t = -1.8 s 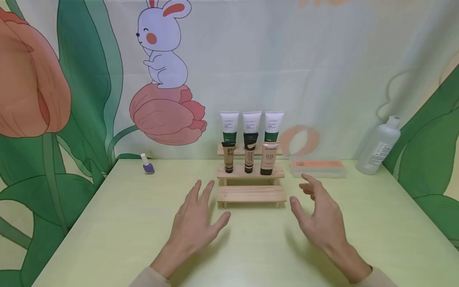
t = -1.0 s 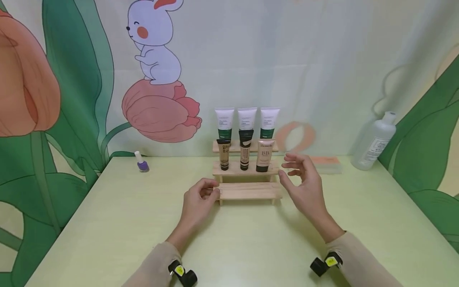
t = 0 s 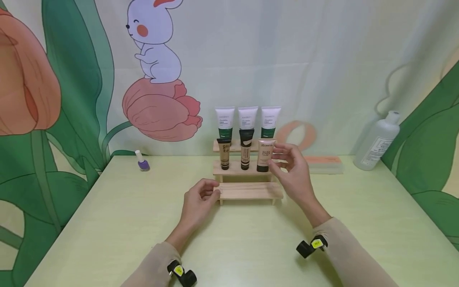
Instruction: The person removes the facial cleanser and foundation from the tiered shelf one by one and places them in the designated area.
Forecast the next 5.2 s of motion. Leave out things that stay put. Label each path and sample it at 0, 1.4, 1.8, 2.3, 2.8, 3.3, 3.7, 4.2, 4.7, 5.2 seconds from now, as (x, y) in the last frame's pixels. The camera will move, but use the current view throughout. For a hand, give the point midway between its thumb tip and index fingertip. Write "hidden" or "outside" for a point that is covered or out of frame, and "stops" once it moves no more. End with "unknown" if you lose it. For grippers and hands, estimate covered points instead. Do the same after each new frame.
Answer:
beige BB cream tube with black cap: (265, 155) (276, 149) (295, 142) (325, 142) (349, 145) (369, 156) (378, 167) (378, 176) (374, 185) (370, 189)
right hand: (268, 153) (274, 147) (290, 141) (319, 141) (341, 143) (359, 152) (368, 161) (367, 171) (363, 178) (360, 181)

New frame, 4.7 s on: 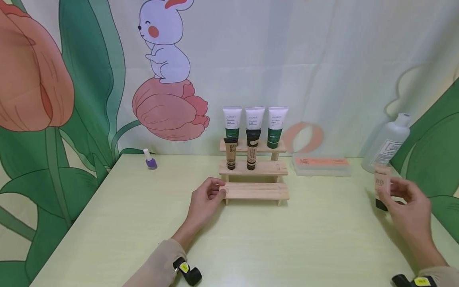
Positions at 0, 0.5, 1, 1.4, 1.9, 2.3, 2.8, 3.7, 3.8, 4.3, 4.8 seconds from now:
beige BB cream tube with black cap: (382, 187) (379, 191) (376, 193) (375, 195) (377, 194) (379, 198) stops
right hand: (371, 181) (368, 184) (364, 185) (363, 186) (369, 188) (373, 186) (375, 177) (329, 155) (321, 152) (289, 149) (270, 150)

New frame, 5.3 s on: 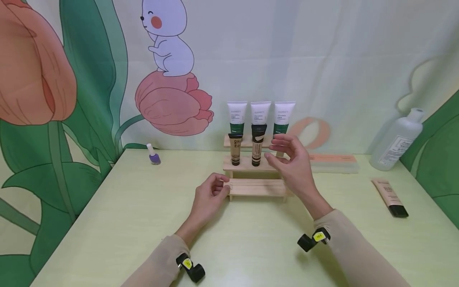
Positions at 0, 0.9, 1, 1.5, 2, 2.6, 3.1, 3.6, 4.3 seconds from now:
slim black and beige foundation tube: (257, 145) (257, 145) (258, 145) (257, 146) (267, 144) (289, 142) (309, 142) (335, 141) (364, 148)
right hand: (267, 146) (257, 147) (256, 147) (255, 147) (264, 147) (284, 144) (301, 145) (325, 145) (351, 151)

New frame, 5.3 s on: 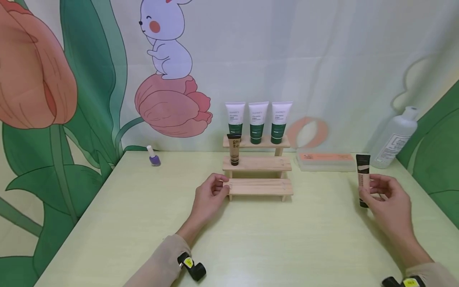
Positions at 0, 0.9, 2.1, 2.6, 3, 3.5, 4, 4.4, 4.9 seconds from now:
slim black and beige foundation tube: (364, 181) (359, 188) (356, 191) stops
right hand: (354, 179) (348, 185) (352, 182) (363, 178) (353, 174) (335, 162) (298, 152) (273, 149) (251, 148)

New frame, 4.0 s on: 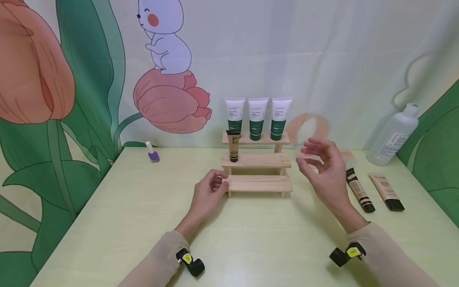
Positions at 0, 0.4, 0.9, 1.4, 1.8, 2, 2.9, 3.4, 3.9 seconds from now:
small tan foundation tube with black ends: (234, 146) (234, 146) (234, 146) (234, 146) (234, 145) (234, 145) (243, 142) (266, 136) (298, 131)
right hand: (298, 149) (273, 146) (251, 144) (239, 142) (234, 142) (233, 142) (240, 140) (263, 135) (293, 129)

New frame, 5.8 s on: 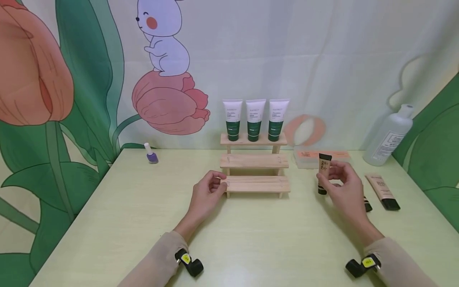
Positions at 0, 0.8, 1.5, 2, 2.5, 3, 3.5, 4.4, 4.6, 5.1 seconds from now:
small tan foundation tube with black ends: (323, 174) (319, 186) (317, 188) (320, 189) (325, 194) (325, 194) hidden hidden hidden hidden
right hand: (316, 167) (310, 177) (309, 180) (313, 178) (316, 171) (311, 157) (286, 128) (272, 122) (273, 123) (280, 120)

